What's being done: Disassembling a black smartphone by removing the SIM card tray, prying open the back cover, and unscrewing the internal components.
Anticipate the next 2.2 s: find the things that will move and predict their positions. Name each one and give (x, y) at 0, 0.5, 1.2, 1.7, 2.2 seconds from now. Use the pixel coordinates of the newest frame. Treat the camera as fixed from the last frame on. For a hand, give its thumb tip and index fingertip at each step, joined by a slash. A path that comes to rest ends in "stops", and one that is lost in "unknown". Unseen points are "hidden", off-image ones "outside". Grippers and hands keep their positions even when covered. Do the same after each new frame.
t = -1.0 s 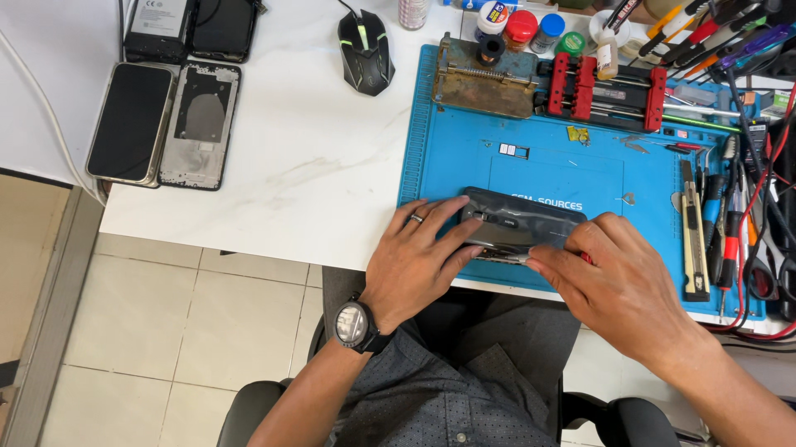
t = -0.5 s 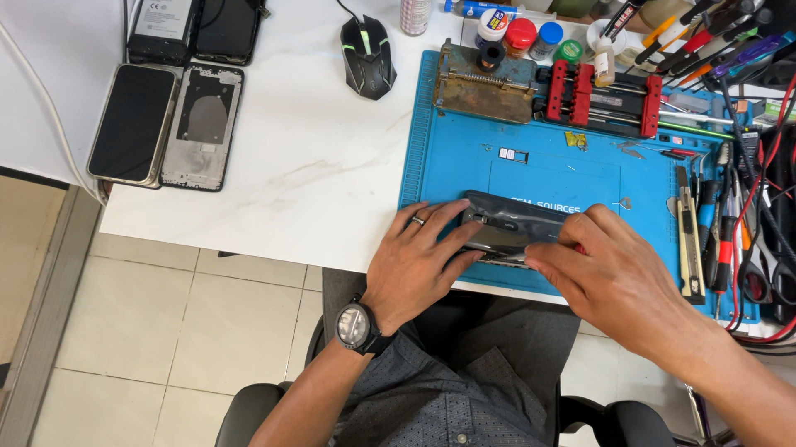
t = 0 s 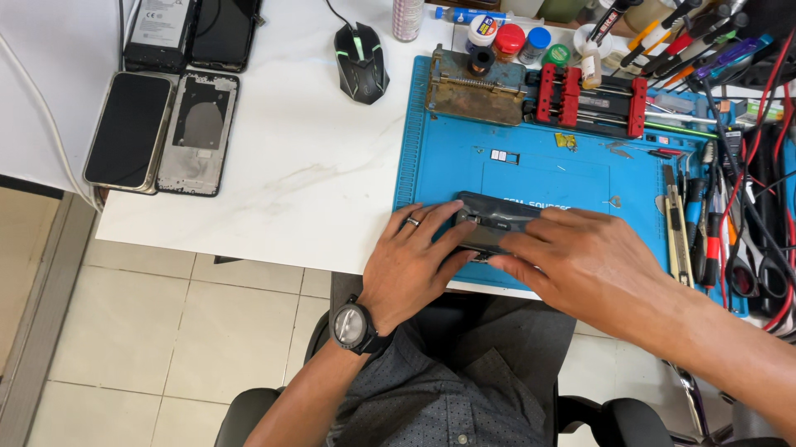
black smartphone: (507, 228) (505, 224) (504, 223) (515, 231) (529, 235)
left hand: (473, 251)/(471, 225) (474, 250)/(471, 226) (476, 252)/(472, 232) (483, 260)/(481, 245) (464, 233)/(465, 237)
right hand: (499, 263)/(510, 250) (508, 262)/(488, 233) (501, 261)/(499, 241) (531, 259)/(519, 250) (612, 234)/(600, 217)

